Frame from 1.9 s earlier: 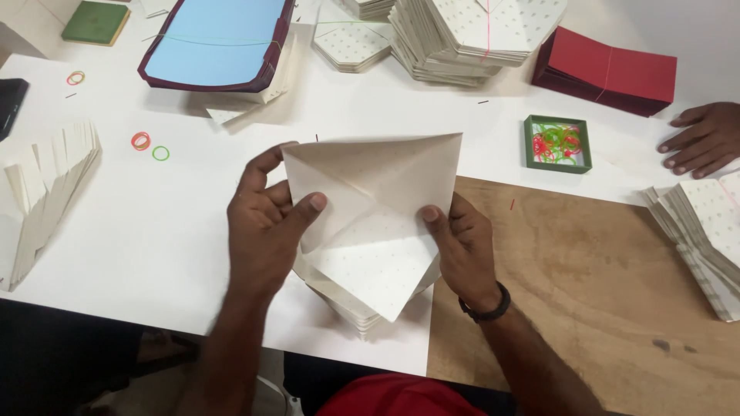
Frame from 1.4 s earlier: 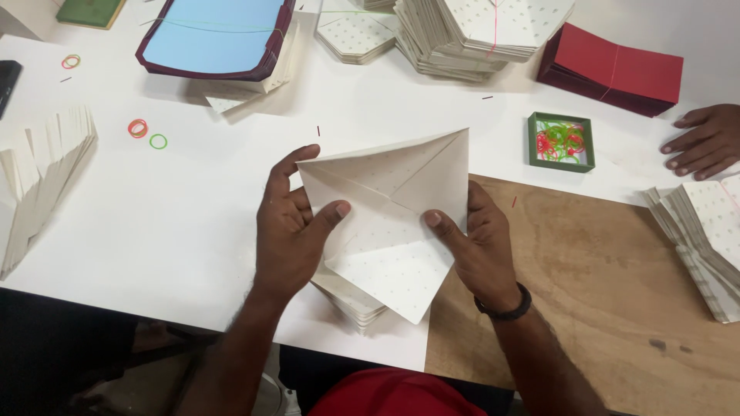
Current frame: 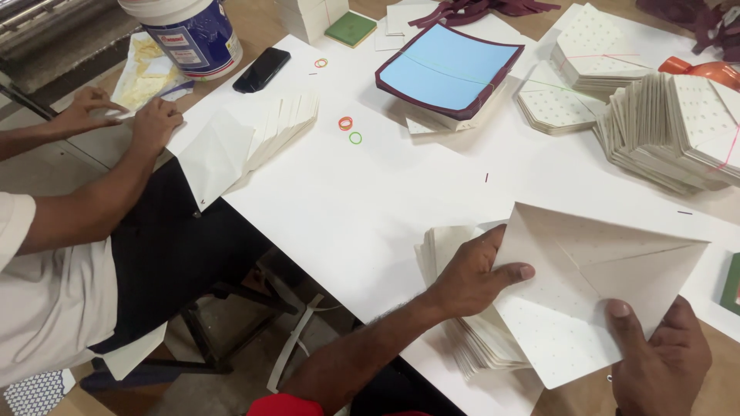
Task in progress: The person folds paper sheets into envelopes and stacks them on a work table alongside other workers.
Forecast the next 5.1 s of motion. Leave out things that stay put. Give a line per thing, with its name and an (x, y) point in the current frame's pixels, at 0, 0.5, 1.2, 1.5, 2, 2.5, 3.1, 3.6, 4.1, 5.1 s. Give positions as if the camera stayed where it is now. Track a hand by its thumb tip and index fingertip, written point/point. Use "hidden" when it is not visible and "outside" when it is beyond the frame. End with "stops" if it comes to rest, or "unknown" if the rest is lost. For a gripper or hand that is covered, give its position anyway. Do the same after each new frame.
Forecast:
cream dotted envelope sheet: (590, 287) (588, 289) outside (736, 398) outside outside outside outside outside hidden
cream dotted envelope sheet: hidden hidden (512, 307) (512, 307) (520, 295) (550, 274) outside (728, 381) outside (696, 376)
left hand: (534, 270)/(533, 233) (533, 273)/(528, 233) (520, 314)/(527, 286) (531, 258)/(547, 213) (533, 250)/(537, 235) (547, 199)/(542, 186) outside outside outside/(636, 356) (653, 390)/(645, 360)
right hand: (616, 302)/(633, 288) (627, 302)/(630, 288) outside outside outside/(729, 410) outside/(729, 406) outside outside outside (736, 397)/outside

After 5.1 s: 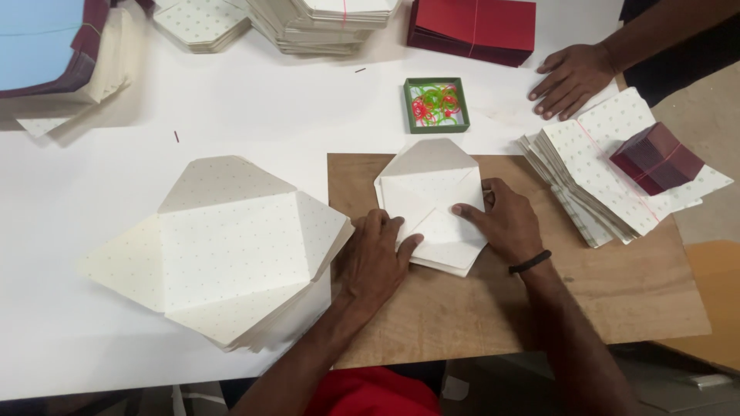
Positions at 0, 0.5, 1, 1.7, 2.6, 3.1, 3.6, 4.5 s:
cream dotted envelope sheet: (431, 208) (431, 214) (451, 196) (451, 196) hidden hidden hidden hidden
cream dotted envelope sheet: (231, 248) (231, 248) (231, 248) (195, 257) (441, 207) (434, 207) (427, 214) (402, 224)
left hand: (411, 238)/(400, 218) (451, 263)/(430, 212) (464, 271)/(438, 200) (463, 276)/(449, 206) (397, 227)/(402, 211) (411, 230)/(405, 205) (412, 226)/(410, 214) (411, 235)/(418, 206)
right hand: (453, 208)/(479, 188) (454, 218)/(454, 201) (317, 204)/(336, 185) (258, 170)/(253, 144) (458, 166)/(456, 155) (456, 147)/(452, 130) (460, 242)/(455, 208) (262, 192)/(244, 137)

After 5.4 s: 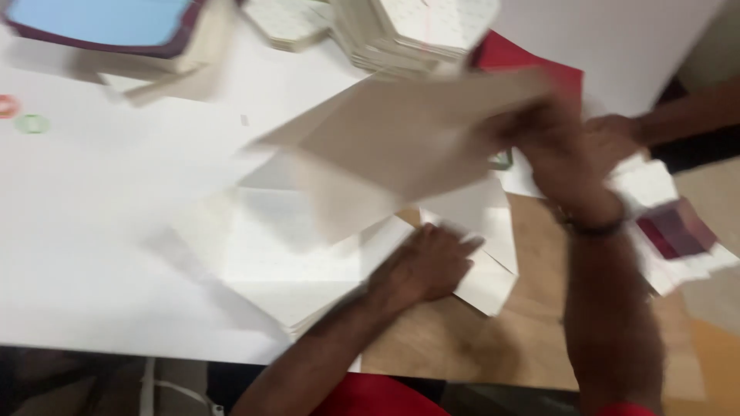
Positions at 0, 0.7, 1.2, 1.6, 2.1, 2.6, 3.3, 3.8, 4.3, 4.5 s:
cream dotted envelope sheet: (393, 144) (501, 226) (518, 232) (505, 235) (498, 261) (498, 261) (498, 261) hidden hidden hidden
cream dotted envelope sheet: (295, 248) (295, 248) (295, 248) (295, 248) (295, 248) (303, 241) (515, 202) (521, 239) (522, 232) (515, 237)
left hand: (469, 265)/(476, 252) (442, 216)/(445, 207) (462, 244)/(459, 228) (457, 246)/(464, 228) (470, 256)/(490, 240) (480, 257)/(492, 235) (460, 252)/(483, 237) (457, 249)/(468, 239) (468, 231)/(463, 208) (475, 248)/(466, 231)
right hand: (493, 141)/(486, 126) (501, 202)/(505, 187) (554, 196)/(556, 182) (506, 268)/(498, 234) (416, 197)/(409, 163) (352, 203)/(338, 169) (555, 167)/(558, 155) (529, 204)/(531, 195) (508, 202)/(510, 188) (520, 206)/(527, 187)

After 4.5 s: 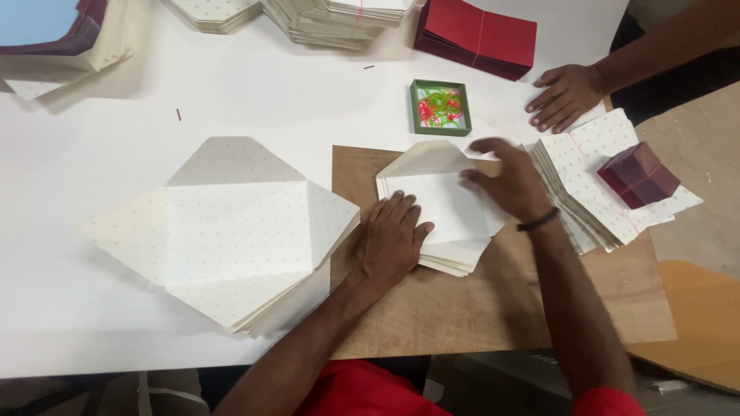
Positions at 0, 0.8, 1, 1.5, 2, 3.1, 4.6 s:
cream dotted envelope sheet: (439, 208) (419, 218) (365, 250) (365, 250) (365, 250) hidden hidden
cream dotted envelope sheet: (237, 231) (237, 231) (237, 231) (242, 238) (275, 187) (454, 206) (435, 236)
left hand: (427, 223)/(419, 206) (428, 230)/(453, 210) (434, 231)/(456, 215) (446, 243)/(454, 214) (442, 240)/(449, 218) (422, 214)/(421, 196) (426, 232)/(448, 214)
right hand: (470, 175)/(477, 155) (475, 228)/(463, 207) (390, 191)/(381, 166) (284, 193)/(259, 145) (383, 115)/(366, 89) (456, 171)/(459, 158) (422, 206)/(413, 180)

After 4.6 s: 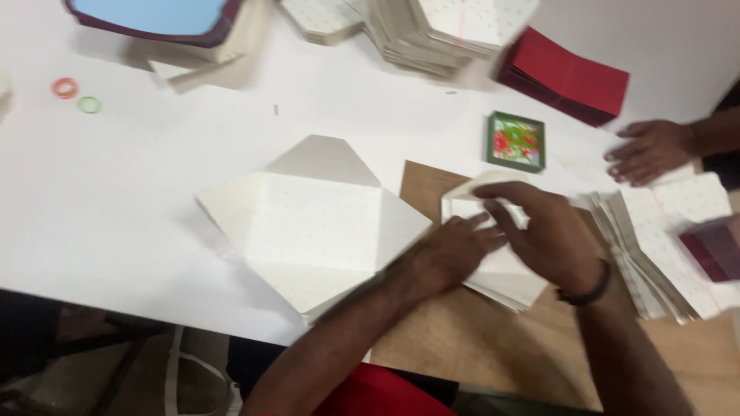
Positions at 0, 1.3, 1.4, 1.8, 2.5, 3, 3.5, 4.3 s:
cream dotted envelope sheet: (312, 225) (535, 185) (544, 238) (498, 221) (502, 235) (494, 233) (491, 232) (510, 259)
left hand: (473, 251)/(497, 237) (465, 251)/(490, 240) (464, 252)/(481, 245) (452, 230)/(452, 224) (465, 247)/(469, 231) (457, 248)/(469, 229) (470, 259)/(459, 218) (497, 244)/(484, 219)
right hand: (479, 224)/(473, 197) (593, 153)/(592, 143) (580, 185)/(572, 171) (514, 194)/(520, 177) (584, 219)/(579, 209) (526, 254)/(520, 234) (519, 238)/(530, 202) (534, 229)/(539, 217)

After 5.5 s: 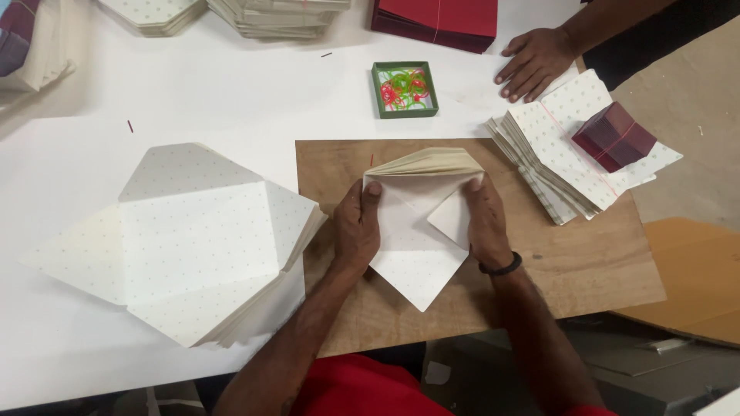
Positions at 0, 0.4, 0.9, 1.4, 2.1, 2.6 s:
cream dotted envelope sheet: (422, 225) (421, 201) (403, 192) (403, 192) (403, 192) hidden
cream dotted envelope sheet: (199, 243) (199, 243) (199, 243) (199, 243) (186, 248) (416, 166)
left hand: (376, 184)/(385, 179) (401, 215)/(399, 184) (406, 217)/(421, 200) (414, 218)/(417, 204) (421, 235)/(426, 201) (418, 213)/(426, 199)
right hand: (482, 179)/(463, 186) (450, 169)/(448, 154) (429, 175)/(453, 156) (234, 191)/(205, 130) (219, 198)/(200, 173) (462, 74)/(448, 70)

